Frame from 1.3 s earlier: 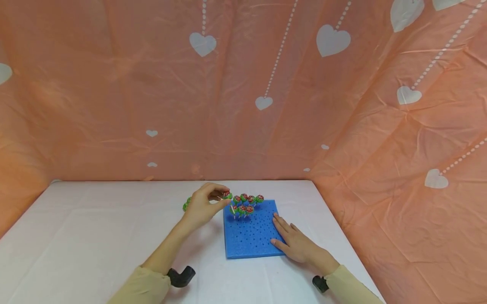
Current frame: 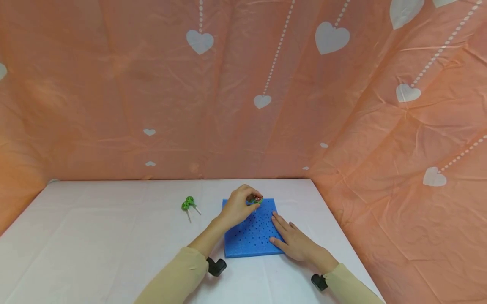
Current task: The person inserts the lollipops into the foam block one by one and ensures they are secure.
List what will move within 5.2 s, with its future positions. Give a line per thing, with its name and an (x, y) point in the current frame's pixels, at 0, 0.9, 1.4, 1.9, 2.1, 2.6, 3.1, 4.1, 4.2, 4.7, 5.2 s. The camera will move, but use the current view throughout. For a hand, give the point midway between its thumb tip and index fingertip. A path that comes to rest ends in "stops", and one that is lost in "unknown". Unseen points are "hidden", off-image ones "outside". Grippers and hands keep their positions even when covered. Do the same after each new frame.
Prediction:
left hand: (258, 201) (256, 205) (256, 207) (256, 208) (256, 209) (257, 206) (246, 197) (188, 192) (184, 193) (183, 201) (184, 203)

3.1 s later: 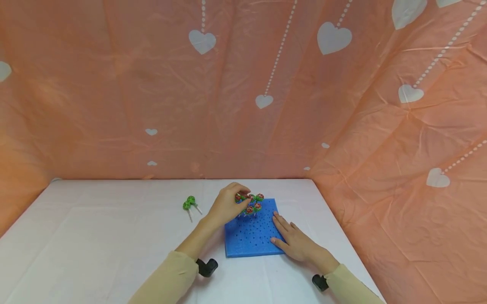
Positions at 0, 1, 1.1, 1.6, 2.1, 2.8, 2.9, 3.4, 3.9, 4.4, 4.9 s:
green and red lollipop: (187, 207) (187, 207) (187, 207) (187, 205) (187, 204) (186, 203) (186, 202) (189, 200) (200, 199) (215, 201) (227, 205)
left hand: (247, 197) (189, 192) (186, 193) (184, 201) (185, 203) (185, 203) (185, 202) (188, 197) (199, 198) (214, 200) (224, 204)

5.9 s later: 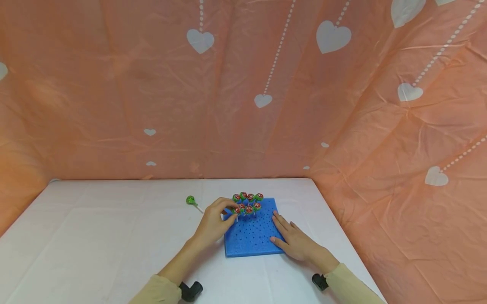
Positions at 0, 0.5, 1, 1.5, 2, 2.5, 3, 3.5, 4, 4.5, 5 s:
left hand: (235, 212) (235, 214) (236, 216) (236, 217) (236, 217) (235, 215) (218, 203) (194, 194) (185, 195) (188, 197) (189, 199)

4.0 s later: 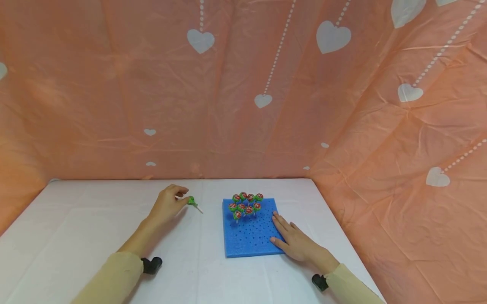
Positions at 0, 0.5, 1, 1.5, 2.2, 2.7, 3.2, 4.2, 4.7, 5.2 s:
green and red lollipop: (191, 201) (191, 201) (191, 201) (190, 200) (191, 196) (195, 195) (204, 200) (231, 214) (246, 215) (246, 215)
left hand: (185, 195) (187, 198) (189, 199) (189, 199) (189, 195) (192, 194) (201, 200) (231, 215) (247, 216) (247, 216)

